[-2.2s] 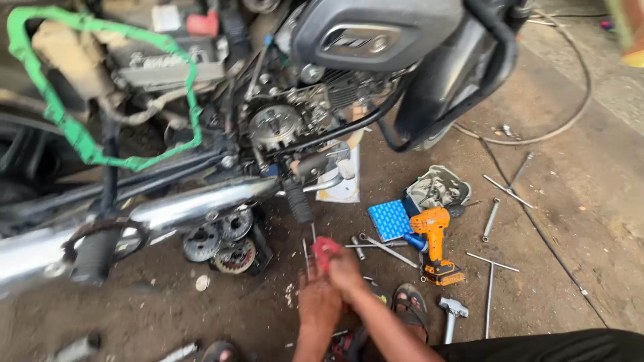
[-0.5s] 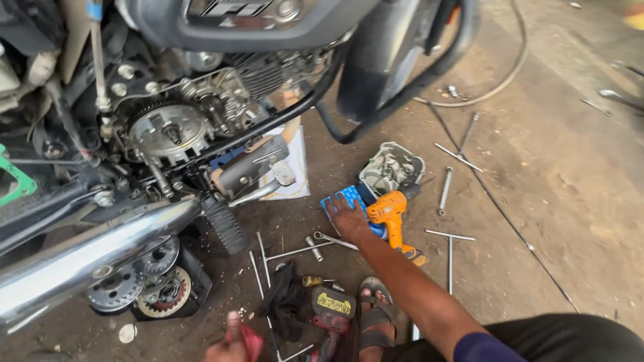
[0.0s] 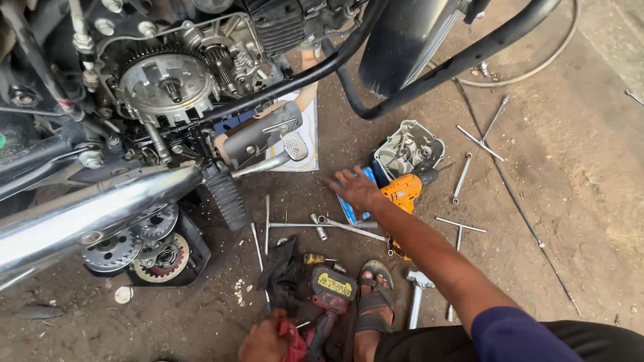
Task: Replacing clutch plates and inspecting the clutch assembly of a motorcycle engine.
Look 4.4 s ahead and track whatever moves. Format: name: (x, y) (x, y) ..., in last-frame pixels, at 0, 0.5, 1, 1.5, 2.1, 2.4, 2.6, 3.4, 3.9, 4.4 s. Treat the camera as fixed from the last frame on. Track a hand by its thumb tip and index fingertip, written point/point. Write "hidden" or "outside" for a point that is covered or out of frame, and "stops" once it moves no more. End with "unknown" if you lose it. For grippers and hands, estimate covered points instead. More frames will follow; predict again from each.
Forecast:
red cloth: (292, 340) (287, 287) (287, 275) outside outside stops
blue cardboard box: (358, 198) (340, 220) (339, 288) (383, 242) outside outside outside (299, 350) outside (283, 358)
left hand: (290, 333)/(283, 314) (292, 270)/(266, 241) (284, 231)/(308, 227) (385, 301)/(372, 256) outside/(271, 278) outside/(275, 274) outside/(265, 274) (339, 349)/(262, 283) (325, 333)/(257, 280) (306, 334)/(240, 283)
right hand: (363, 223)/(327, 182) (345, 222)/(334, 203) (379, 263)/(331, 231) (401, 210)/(367, 190) (369, 291)/(298, 277) (324, 335)/(288, 276) outside/(298, 282) (345, 344)/(327, 294) outside/(307, 295) outside/(317, 344)

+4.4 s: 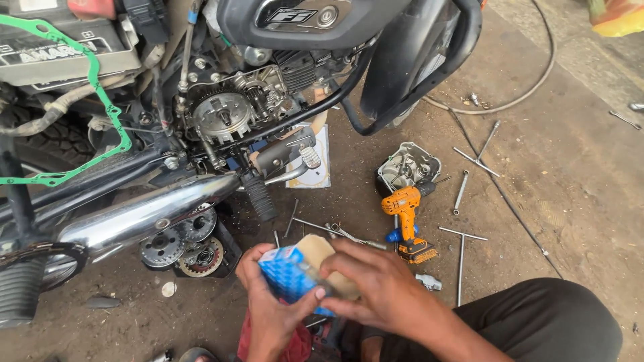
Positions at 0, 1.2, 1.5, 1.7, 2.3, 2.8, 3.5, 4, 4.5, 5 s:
blue cardboard box: (300, 276) (250, 310) (135, 338) (108, 331) stops
clear plastic bag: hidden (316, 274) (310, 274) (298, 294) (285, 290) (289, 269) (287, 261) (294, 267) (254, 281) (127, 313)
stack of clutch friction plates: hidden (316, 276) (312, 276) (299, 297) (285, 292) (291, 272) (293, 263) (295, 269) (256, 281) (134, 308)
left hand: (316, 287)/(267, 250) (261, 295)/(209, 286) (188, 299)/(127, 305) (271, 290)/(267, 269) (234, 270)/(259, 281) (231, 268)/(252, 267) (227, 261)/(258, 252) (249, 261)/(258, 249) (209, 269)/(222, 283) (73, 337)/(114, 326)
right hand: (327, 298)/(322, 271) (339, 254)/(336, 230) (339, 256)/(331, 232) (314, 266)/(306, 256) (307, 282)/(307, 277) (330, 241)/(328, 252) (339, 241)/(325, 240) (330, 262)/(323, 265) (305, 281)/(303, 283) (289, 306)/(292, 282)

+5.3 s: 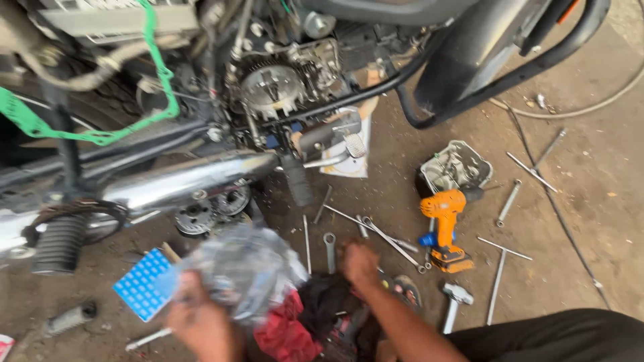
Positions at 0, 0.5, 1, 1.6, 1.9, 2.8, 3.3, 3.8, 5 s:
clear plastic bag: (240, 271) (300, 278) (356, 307) (350, 323) (357, 316) (353, 310) (370, 309) (366, 258) (367, 235)
stack of clutch friction plates: (241, 271) (301, 278) (352, 307) (346, 329) (352, 321) (347, 318) (361, 314) (360, 261) (365, 249)
small yellow-handled screwdriver: (361, 242) (360, 229) (375, 268) (376, 278) hidden hidden hidden hidden hidden
left hand: (189, 272)/(207, 274) (265, 248)/(274, 261) (332, 253)/(341, 245) (335, 287)/(335, 287) (338, 277)/(334, 272) (326, 268)/(320, 280) (346, 260)/(335, 272) (376, 269)/(336, 261) (349, 267)/(327, 251)
right hand: (342, 253)/(344, 250) (360, 247)/(365, 234) (375, 290)/(373, 267) (401, 332)/(380, 308) (409, 331)/(384, 302) (406, 356)/(409, 340) (382, 294)/(384, 276) (375, 280)/(378, 274) (406, 246)/(411, 243)

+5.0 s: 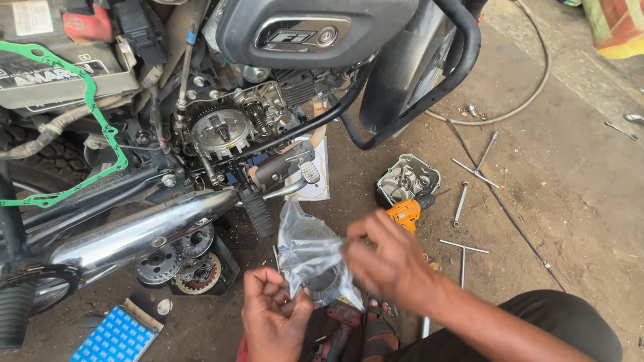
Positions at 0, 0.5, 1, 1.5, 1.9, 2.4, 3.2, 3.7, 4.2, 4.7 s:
clear plastic bag: (312, 256) (316, 285) (274, 341) (281, 355) (289, 291) (292, 302) stops
stack of clutch friction plates: (316, 269) (321, 283) (341, 229) (326, 294) (322, 288) (295, 294) (284, 290) hidden hidden hidden
silver clutch hub: (157, 264) (157, 264) (157, 264) (157, 264) (157, 264) (157, 264) (165, 260) (229, 296) (226, 330) (211, 320)
left hand: (306, 291)/(282, 278) (277, 277)/(263, 271) (221, 320)/(218, 334) (244, 309)/(211, 320) (276, 304)/(264, 294) (227, 309)/(207, 319) (188, 273)/(149, 255) (245, 323)/(199, 272) (154, 339)/(214, 302) (128, 355)/(209, 278)
right hand: (350, 260)/(353, 257) (327, 300)/(338, 290) (365, 229)/(347, 232) (337, 275)/(338, 281) (333, 265)/(329, 274) (300, 282)/(306, 285) (282, 280)/(288, 273) (228, 322)/(230, 274) (233, 345)/(210, 285) (279, 318)/(282, 272)

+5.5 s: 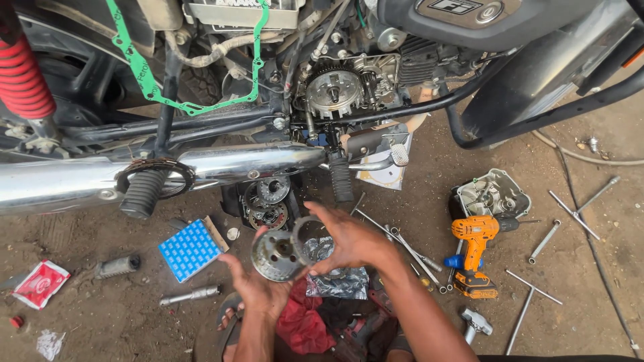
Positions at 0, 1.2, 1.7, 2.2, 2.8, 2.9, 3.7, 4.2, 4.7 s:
silver clutch hub: (278, 255) (169, 255) (159, 243) (163, 246) (186, 260) (191, 260) (203, 267) (255, 258) (294, 258)
clutch friction plate: (314, 241) (212, 268) (208, 265) (210, 263) (222, 261) (224, 259) (229, 259) (271, 249) (301, 252)
steel clutch plate: (268, 215) (268, 215) (268, 215) (265, 219) (260, 217) (260, 216) (264, 204) (261, 252) (299, 251)
left hand: (216, 258)/(266, 228) (136, 301)/(193, 244) (135, 297)/(187, 244) (135, 293)/(188, 241) (150, 284)/(199, 236) (152, 281)/(200, 235) (158, 280)/(207, 233) (196, 258)/(255, 213) (231, 249)/(291, 215)
right hand: (318, 280)/(310, 207) (282, 196)/(291, 184) (260, 186)/(264, 179) (276, 216)/(270, 212) (289, 221)/(284, 212) (287, 217)/(284, 211) (287, 207)/(294, 210) (285, 288)/(284, 259) (310, 289)/(297, 205)

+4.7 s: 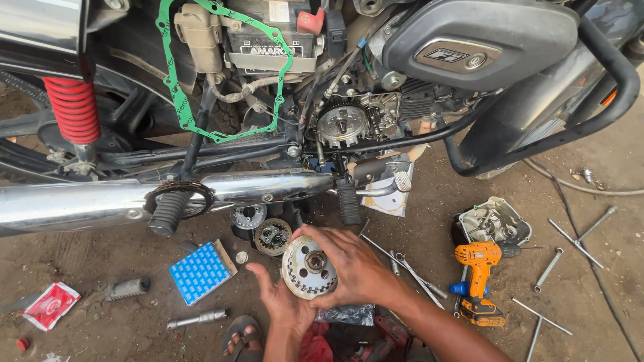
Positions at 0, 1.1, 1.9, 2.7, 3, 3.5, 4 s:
silver clutch hub: (310, 265) (313, 264) (313, 265) (271, 257) (275, 259) (278, 261) (270, 262)
clutch friction plate: (309, 270) (312, 269) (312, 270) (270, 261) (274, 264) (277, 265) (269, 266)
clutch friction plate: hidden hidden hidden hidden hidden (334, 285) (305, 258)
steel clutch plate: (310, 265) (313, 265) (312, 267) (271, 261) (277, 263) (281, 264) (273, 263)
left hand: (245, 265)/(300, 235) (248, 263)/(304, 232) (252, 264)/(301, 232) (208, 269)/(255, 226) (209, 270)/(258, 229) (213, 270)/(261, 231) (204, 271)/(254, 233)
right hand: (318, 305)/(308, 224) (321, 307)/(313, 219) (319, 310)/(304, 231) (319, 283)/(323, 260) (329, 315)/(327, 268) (340, 304)/(335, 249) (321, 294)/(294, 206)

